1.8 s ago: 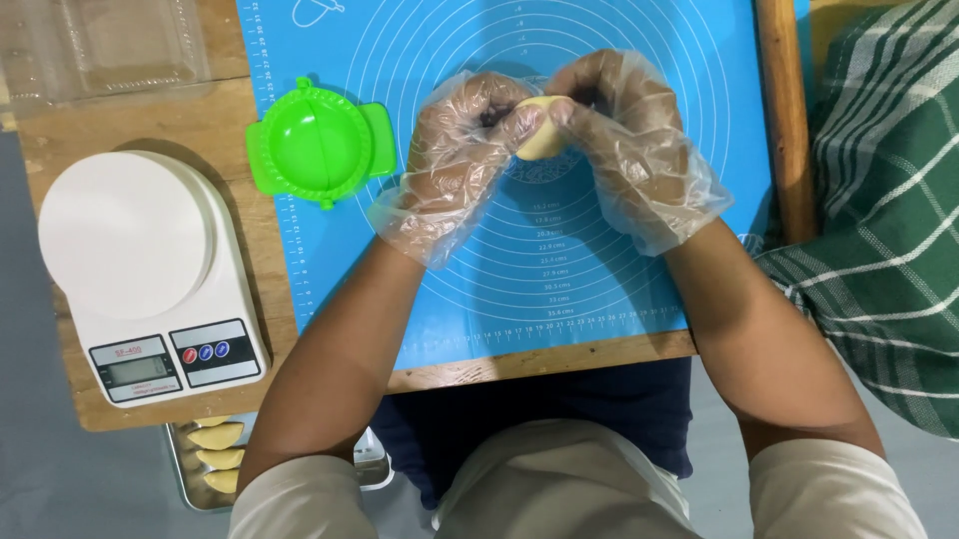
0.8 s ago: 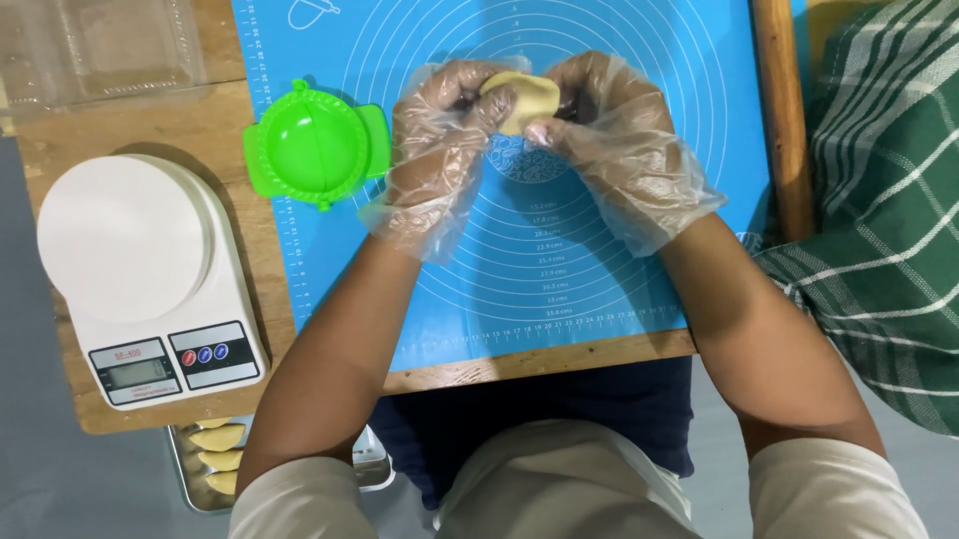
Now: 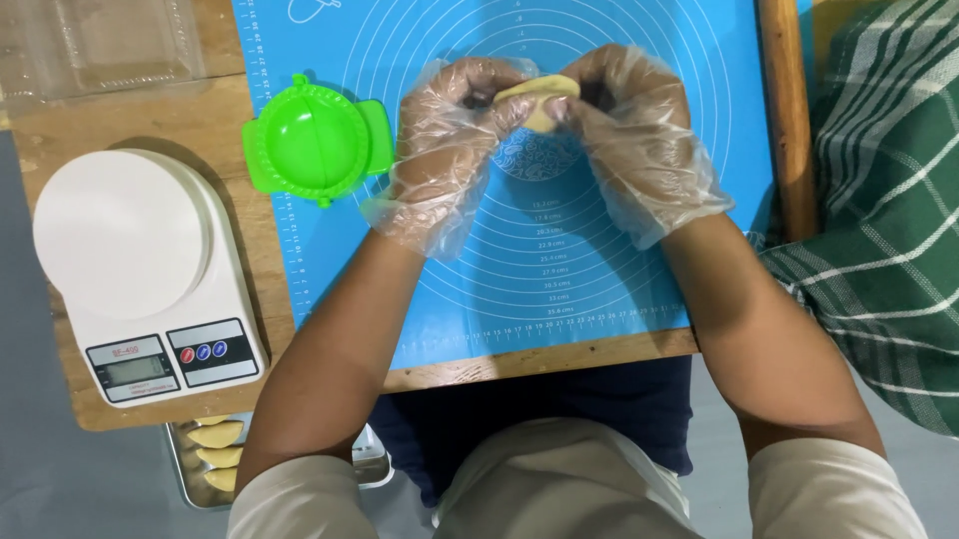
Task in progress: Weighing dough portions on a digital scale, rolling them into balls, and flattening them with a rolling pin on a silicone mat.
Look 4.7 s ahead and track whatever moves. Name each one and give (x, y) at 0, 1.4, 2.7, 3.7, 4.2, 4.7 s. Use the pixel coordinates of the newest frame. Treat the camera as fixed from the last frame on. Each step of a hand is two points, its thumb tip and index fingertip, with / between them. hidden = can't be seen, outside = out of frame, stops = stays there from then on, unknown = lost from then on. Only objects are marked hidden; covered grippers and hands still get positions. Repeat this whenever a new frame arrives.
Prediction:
pale yellow dough piece: (539, 102) (530, 103) (516, 99) (519, 103) (521, 111) (523, 110)
right hand: (538, 105)/(556, 90) (530, 116)/(545, 97) (529, 114)/(542, 108) (528, 114)/(538, 110) (524, 111)/(533, 109) (522, 123)/(537, 95)

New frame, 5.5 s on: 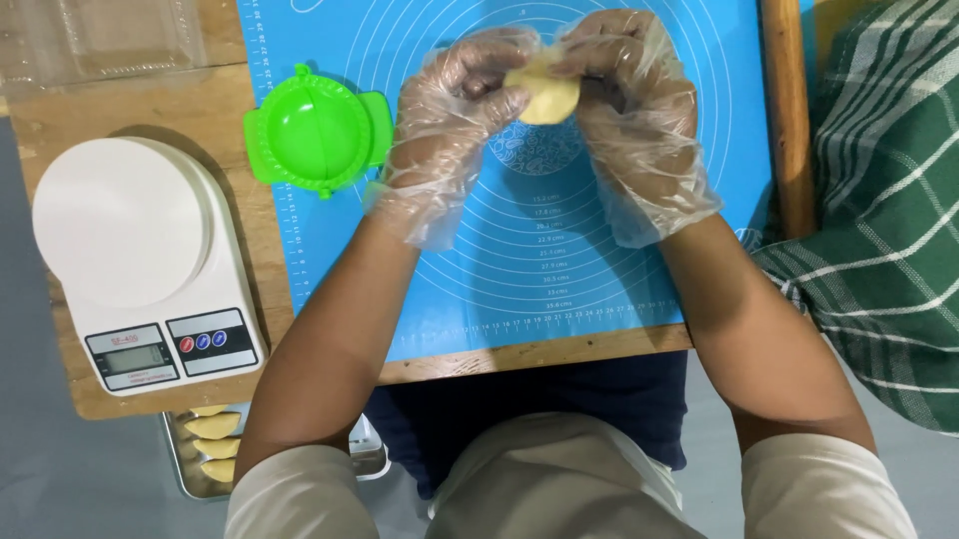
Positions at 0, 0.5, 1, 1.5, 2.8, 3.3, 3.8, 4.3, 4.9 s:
left hand: (529, 92)/(523, 52) (536, 102)/(521, 30) (526, 89)/(520, 69) (513, 77)/(513, 63) (542, 96)/(530, 67) (524, 80)/(519, 64) (531, 96)/(526, 88) (509, 75)/(503, 51) (409, 28)/(424, 15)
right hand: (568, 71)/(556, 68) (558, 89)/(574, 73) (548, 88)/(556, 76) (543, 94)/(553, 77) (548, 92)/(554, 79) (542, 99)/(551, 80) (559, 78)/(571, 70) (556, 79)/(568, 70) (579, 69)/(580, 48)

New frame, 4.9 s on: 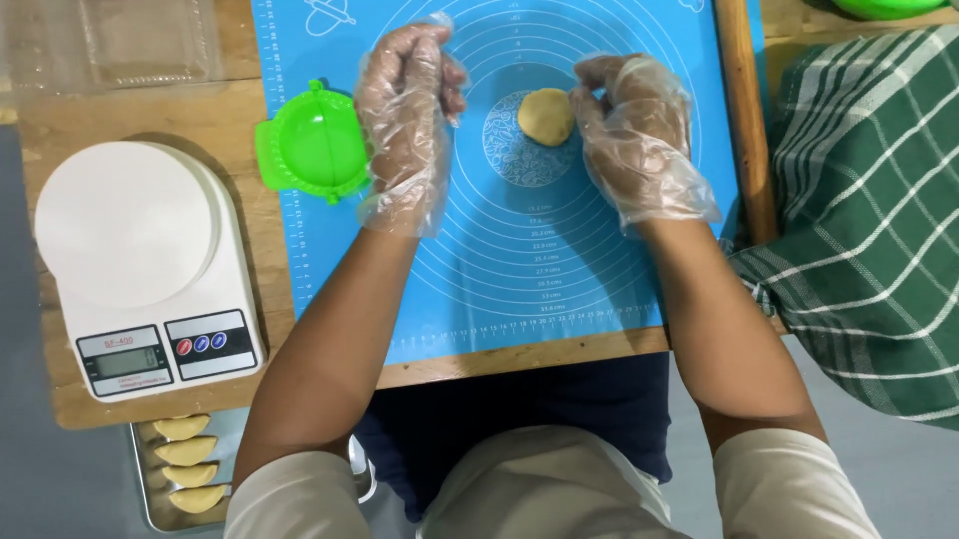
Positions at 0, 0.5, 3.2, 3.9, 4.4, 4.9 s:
pale yellow dough piece: (547, 117) (543, 118) (529, 142) stops
wooden rolling pin: (745, 108) (745, 108) (749, 100) (610, 63) (513, 119) (535, 124)
left hand: (431, 47)/(445, 36) (450, 53)/(464, 44) (396, 51)/(395, 21) (461, 77)/(444, 9) (440, 112)/(455, 102) (480, 143)/(472, 66)
right hand: (576, 90)/(577, 72) (568, 111)/(563, 103) (682, 73)/(695, 32) (662, 102)/(636, 74) (564, 119)/(562, 83) (594, 101)/(603, 43)

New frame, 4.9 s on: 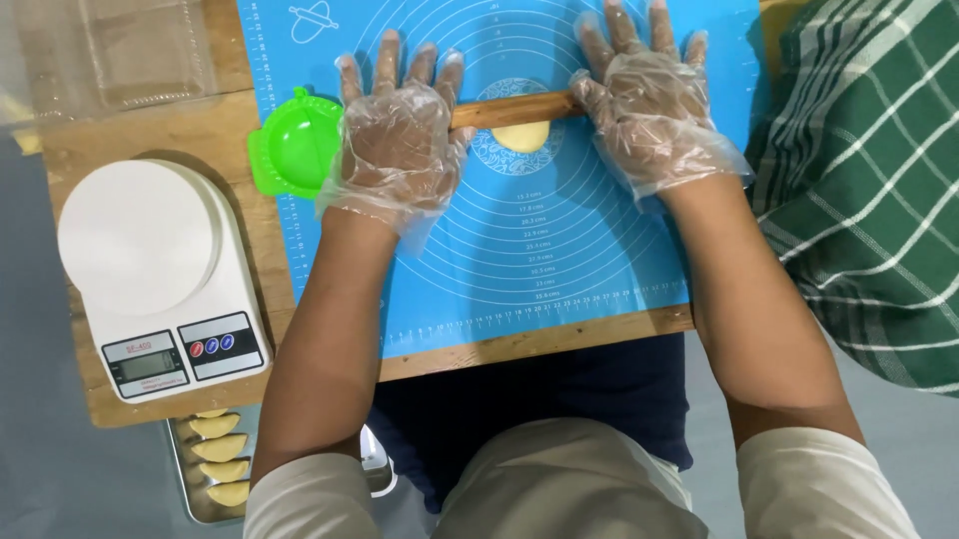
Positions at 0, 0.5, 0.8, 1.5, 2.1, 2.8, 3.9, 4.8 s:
wooden rolling pin: (517, 109) (521, 132) (526, 139) (537, 140) (528, 116) (544, 152) (537, 134) (545, 150)
left hand: (469, 134)/(454, 57) (453, 152)/(466, 105) (457, 167)/(472, 119) (471, 142)/(463, 140) (485, 129)/(465, 76) (471, 170)/(491, 130) (535, 155)/(492, 97) (506, 158)/(504, 128)
right hand: (579, 82)/(586, 21) (587, 117)/(592, 51) (595, 139)/(597, 67) (610, 123)/(632, 117) (587, 95)/(590, 35) (603, 179)/(612, 96) (588, 131)/(573, 91) (603, 164)/(587, 132)

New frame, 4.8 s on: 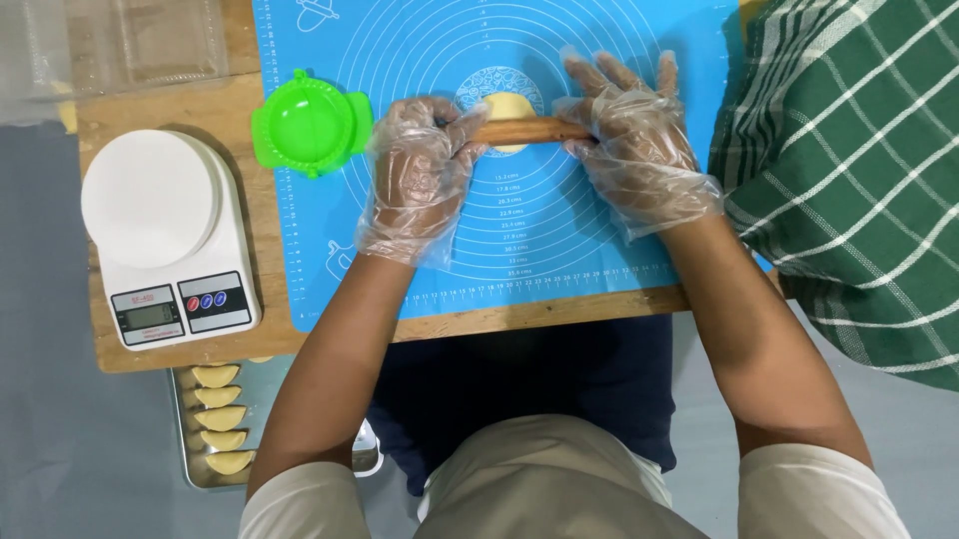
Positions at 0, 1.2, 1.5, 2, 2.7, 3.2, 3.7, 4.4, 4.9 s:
wooden rolling pin: (518, 130) (518, 106) (516, 88) (508, 70) (511, 113) (507, 88) (503, 68) (512, 80) (512, 96)
left hand: (482, 136)/(477, 106) (488, 90)/(478, 35) (483, 55)/(474, 0) (488, 94)/(452, 75) (479, 104)/(446, 70) (462, 35)/outside outside/(428, 21) (463, 95)/(452, 64) (470, 106)/(470, 60)
right hand: (577, 147)/(560, 114) (559, 101)/(553, 34) (549, 62)/(559, 2) (560, 5)/(589, 26) (544, 56)/outside (539, 23)/outside outside outside (544, 39)/outside

